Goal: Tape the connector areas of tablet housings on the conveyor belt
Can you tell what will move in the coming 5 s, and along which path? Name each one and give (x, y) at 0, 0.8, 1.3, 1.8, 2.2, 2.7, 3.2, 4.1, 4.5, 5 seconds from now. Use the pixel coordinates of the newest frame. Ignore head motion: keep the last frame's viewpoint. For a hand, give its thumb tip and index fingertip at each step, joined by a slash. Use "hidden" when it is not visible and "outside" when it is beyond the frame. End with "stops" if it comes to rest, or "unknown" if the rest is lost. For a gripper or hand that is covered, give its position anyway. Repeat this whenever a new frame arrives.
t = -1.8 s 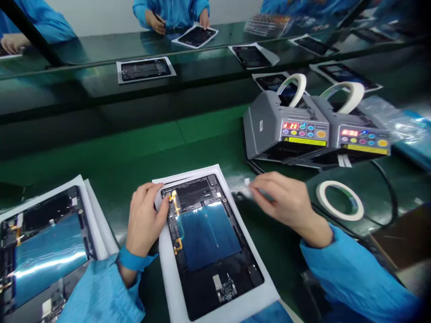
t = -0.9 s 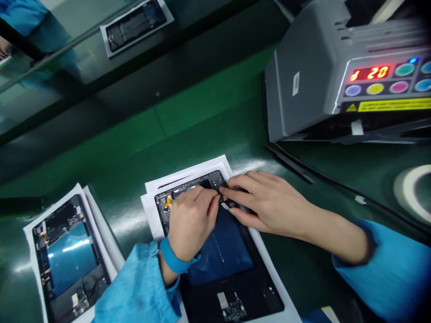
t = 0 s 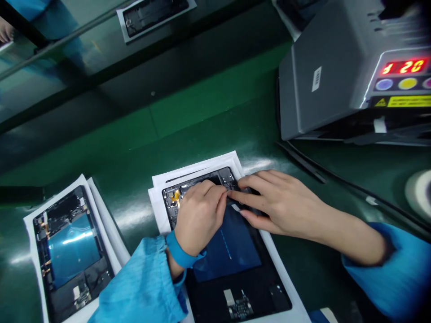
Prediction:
small piece of white tape: (236, 207) (236, 203) (232, 187) (231, 185) (230, 184) hidden hidden (224, 185) stops
small piece of white tape: outside outside outside outside outside outside outside outside (325, 173) (152, 215)
left hand: (224, 194)/(227, 196) (223, 192)/(224, 197) (223, 192)/(224, 196) (223, 191)/(224, 195) (222, 191)/(224, 196) (222, 192)/(223, 197) (221, 192)/(221, 198) (218, 188)/(219, 188) (178, 255)/(178, 233) (178, 236)/(173, 208)
right hand: (242, 208)/(230, 194) (241, 205)/(232, 192) (240, 187)/(235, 182) (238, 185)/(235, 184) (238, 186)/(235, 183) (236, 187)/(234, 185) (233, 190)/(229, 188) outside outside (172, 206)/(168, 200)

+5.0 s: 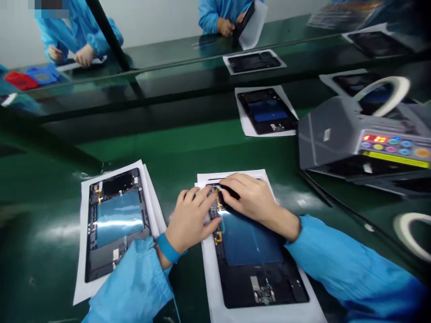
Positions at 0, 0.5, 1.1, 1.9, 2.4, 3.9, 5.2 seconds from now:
black tablet housing on white foam sheet: (267, 110) (267, 110) (267, 110) (267, 110) (254, 111) (220, 119) (245, 257)
small piece of white tape: (217, 186) (209, 184) (205, 190) (214, 190) (214, 190) hidden hidden
left hand: (218, 217)/(217, 194) (220, 216)/(219, 195) (220, 218)/(218, 198) (223, 215)/(219, 194) (220, 210)/(218, 193) (219, 213)/(216, 197) (224, 182)/(222, 189)
right hand: (224, 188)/(219, 184) (223, 187)/(219, 185) (220, 191)/(218, 190) (238, 211)/(226, 204) (267, 145)/(270, 136) (231, 140)/(226, 137) (270, 232)/(261, 211)

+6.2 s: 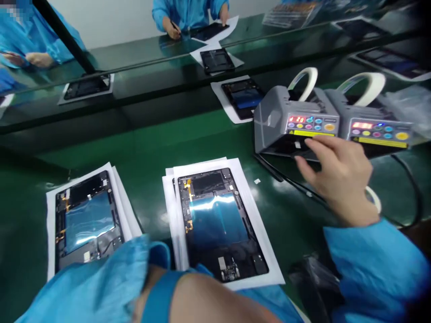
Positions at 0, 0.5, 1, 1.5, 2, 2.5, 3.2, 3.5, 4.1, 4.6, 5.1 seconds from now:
small piece of white tape: (298, 144) (297, 143) (233, 178) (232, 182) (234, 189) (233, 189) (233, 189) (232, 188) (228, 183) (225, 175) hidden
right hand: (292, 158)/(301, 143) (301, 146)/(301, 145) (237, 181)/(232, 179) (239, 183)/(229, 179) (237, 188)/(229, 178) (237, 188)/(230, 181) (237, 189)/(231, 184) (236, 188)/(229, 180) (237, 186)/(231, 179) (231, 177)/(229, 174) (230, 176)/(228, 177)

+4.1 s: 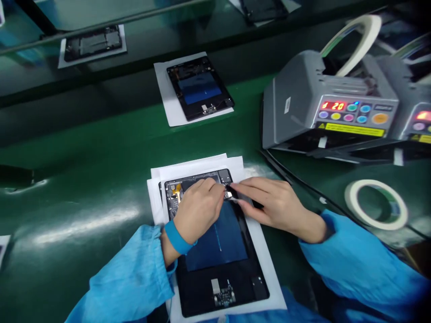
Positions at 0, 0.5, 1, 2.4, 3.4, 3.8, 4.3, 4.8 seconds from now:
small piece of white tape: (228, 194) (226, 182) hidden (227, 186) stops
small piece of white tape: (398, 157) (398, 157) (398, 157) (398, 157) (182, 188) (177, 188) (178, 187) (179, 191)
left hand: (224, 192)/(223, 196) (222, 191)/(223, 196) (222, 190)/(222, 195) (222, 186)/(224, 190) (174, 213)/(175, 195) (174, 214)/(177, 196) (173, 212)/(177, 196) (174, 213)/(176, 200)
right hand: (239, 198)/(232, 187) (233, 184)/(230, 180) (232, 183)/(229, 183) (409, 168)/outside (186, 190)/(183, 186) (178, 187)/(176, 184) (178, 186)/(178, 185) (177, 191)/(178, 189)

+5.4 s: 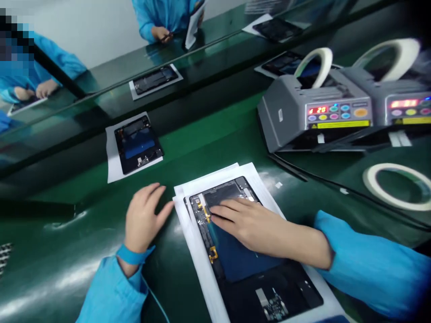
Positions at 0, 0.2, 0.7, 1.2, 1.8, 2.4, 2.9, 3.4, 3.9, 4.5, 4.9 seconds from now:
black tablet housing on white foam sheet: (138, 144) (138, 144) (131, 143) (119, 148) (233, 259) (236, 252) (235, 253) (239, 252) stops
small piece of white tape: (321, 138) (321, 138) (321, 138) (321, 138) (321, 138) (318, 135) (284, 176) (246, 205) (250, 212) stops
left hand: (171, 201)/(167, 187) (152, 170)/(146, 163) (123, 173)/(120, 175) (119, 177)/(117, 179) outside outside (270, 311)/(257, 309) (241, 209)/(235, 213) (241, 205)/(237, 209) stops
right hand: (229, 222)/(213, 218) (242, 223)/(227, 221) (243, 225)/(229, 221) (245, 222)/(229, 222) (303, 180)/(290, 179) (329, 151)/(325, 141) (296, 178)/(290, 177) (258, 208)/(247, 200) (256, 208)/(246, 198) stops

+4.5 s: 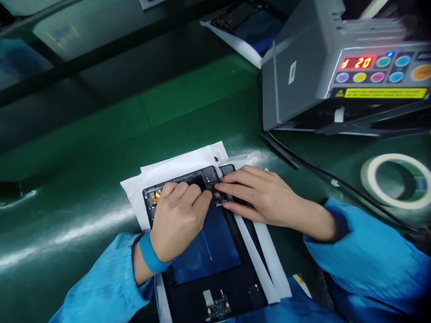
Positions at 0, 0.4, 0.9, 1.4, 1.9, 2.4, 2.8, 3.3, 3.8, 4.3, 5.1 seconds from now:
small piece of white tape: (220, 205) (219, 205) (219, 203) (216, 206) (214, 210) (216, 214) (219, 215) (216, 214) (216, 196) (215, 186) (213, 188)
right hand: (225, 203)/(217, 188) (224, 204)/(216, 188) (224, 203)/(215, 186) (219, 204)/(212, 184) (219, 204)/(215, 187) (221, 209)/(214, 191) (223, 208)/(211, 194) (221, 211)/(214, 201) (222, 196)/(216, 188) (219, 187)/(216, 185) (215, 187)/(217, 187)

